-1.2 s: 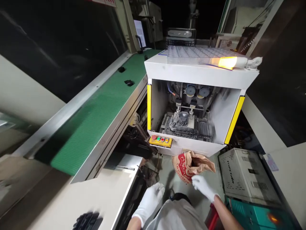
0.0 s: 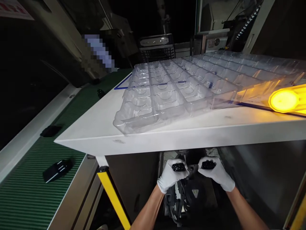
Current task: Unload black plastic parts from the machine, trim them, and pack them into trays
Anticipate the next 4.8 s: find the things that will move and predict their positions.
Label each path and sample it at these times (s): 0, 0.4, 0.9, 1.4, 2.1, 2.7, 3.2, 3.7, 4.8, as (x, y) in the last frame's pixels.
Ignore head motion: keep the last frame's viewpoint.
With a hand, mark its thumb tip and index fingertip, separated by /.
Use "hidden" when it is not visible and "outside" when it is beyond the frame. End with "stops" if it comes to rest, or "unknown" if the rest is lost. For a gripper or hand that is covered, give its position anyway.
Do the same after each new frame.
black plastic part: (179, 167) (178, 167) (169, 166) hidden hidden hidden hidden hidden hidden
black plastic part: (208, 165) (208, 165) (209, 167) outside hidden hidden hidden hidden hidden
left hand: (192, 176)/(187, 171) (191, 175)/(187, 171) (188, 174)/(183, 166) unknown
right hand: (199, 169)/(200, 170) (200, 169)/(201, 169) (199, 169)/(201, 165) outside unknown

